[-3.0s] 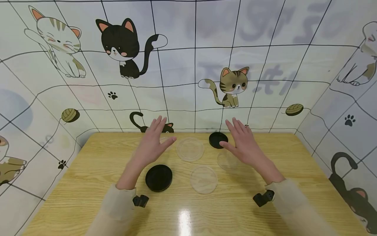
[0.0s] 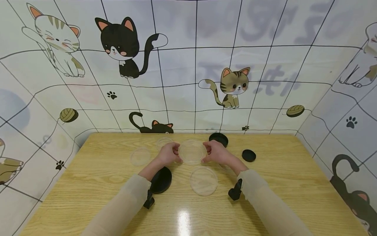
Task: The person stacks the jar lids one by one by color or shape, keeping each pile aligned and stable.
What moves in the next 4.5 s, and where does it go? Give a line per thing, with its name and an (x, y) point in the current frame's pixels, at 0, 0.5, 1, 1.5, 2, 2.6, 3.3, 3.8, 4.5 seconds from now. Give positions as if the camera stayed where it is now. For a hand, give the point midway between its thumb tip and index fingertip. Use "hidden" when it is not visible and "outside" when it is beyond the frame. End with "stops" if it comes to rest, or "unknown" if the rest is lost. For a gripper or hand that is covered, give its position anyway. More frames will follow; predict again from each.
large clear plastic lid: (192, 151) (192, 149) (192, 157) (191, 177) (184, 202) (178, 213) stops
left hand: (184, 154) (183, 149) (182, 158) (178, 182) (172, 208) (165, 217) (165, 214) (162, 211) (173, 174)
right hand: (205, 152) (205, 150) (207, 157) (206, 179) (201, 201) (194, 212) (194, 211) (196, 208) (212, 182)

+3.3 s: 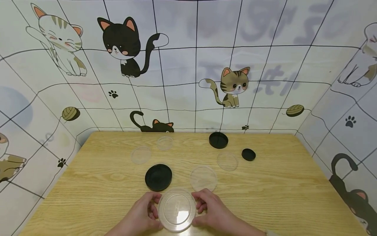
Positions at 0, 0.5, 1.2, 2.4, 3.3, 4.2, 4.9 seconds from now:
left hand: (165, 211) (162, 208) (173, 172) (194, 166) (196, 172) (196, 175) (197, 176)
right hand: (193, 209) (196, 205) (212, 180) (218, 180) (216, 181) stops

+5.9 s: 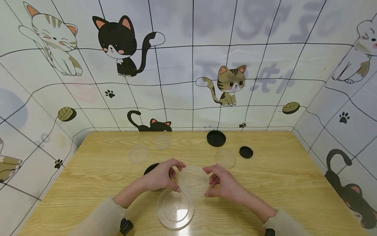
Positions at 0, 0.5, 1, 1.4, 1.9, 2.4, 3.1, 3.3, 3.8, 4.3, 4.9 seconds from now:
medium-large clear plastic lid: (193, 181) (181, 190) (173, 200) (173, 203) (174, 205) stops
left hand: (185, 178) (173, 189) (164, 199) (164, 203) (165, 206) (165, 207) (165, 194) (167, 190) (173, 179) (174, 169) (148, 155)
right hand: (206, 182) (194, 189) (186, 198) (184, 200) (186, 203) (186, 203) (194, 193) (199, 188) (203, 180) (195, 170) (175, 150)

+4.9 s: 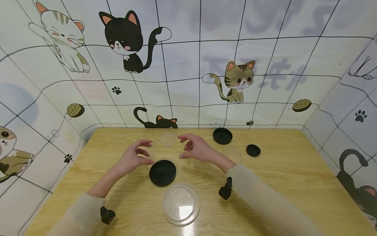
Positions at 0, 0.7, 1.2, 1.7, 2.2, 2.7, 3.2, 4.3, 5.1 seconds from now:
medium clear plastic lid: (145, 151) (145, 151) (145, 151) (144, 152) (143, 153) (145, 152) (154, 153) (178, 197) (179, 201)
left hand: (154, 152) (134, 149) (138, 150) (139, 153) (140, 155) (140, 152) (148, 156) (172, 199) (173, 201)
right hand: (180, 147) (158, 146) (155, 149) (154, 152) (153, 152) (154, 150) (164, 152) (188, 196) (189, 198)

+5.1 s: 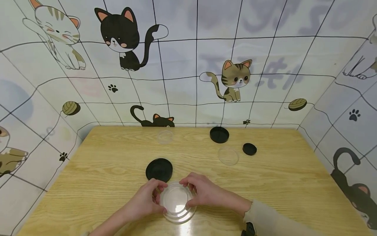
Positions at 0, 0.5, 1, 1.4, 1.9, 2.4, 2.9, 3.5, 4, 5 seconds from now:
small clear plastic lid: (229, 156) (229, 156) (229, 156) (229, 156) (229, 156) (229, 156) (229, 156) (228, 155) (228, 156) (217, 154)
left hand: (169, 199) (169, 196) (173, 177) (193, 161) (214, 151) (219, 150) (222, 153) (223, 154) (225, 155) (212, 154)
right hand: (185, 196) (187, 190) (202, 169) (223, 157) (242, 154) (243, 155) (241, 156) (239, 157) (237, 157) (226, 157)

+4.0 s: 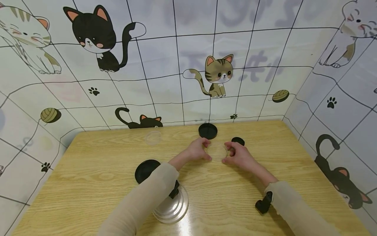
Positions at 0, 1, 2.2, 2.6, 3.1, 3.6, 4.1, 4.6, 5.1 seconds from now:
small clear plastic lid: (217, 151) (206, 151) (168, 189) (165, 196) stops
left hand: (214, 151) (201, 151) (165, 192) (161, 199) (162, 200) (162, 200) (162, 200) (162, 200) (159, 197)
right hand: (226, 152) (215, 152) (180, 187) (175, 195) (174, 196) (174, 196) (175, 196) (174, 196) (174, 188)

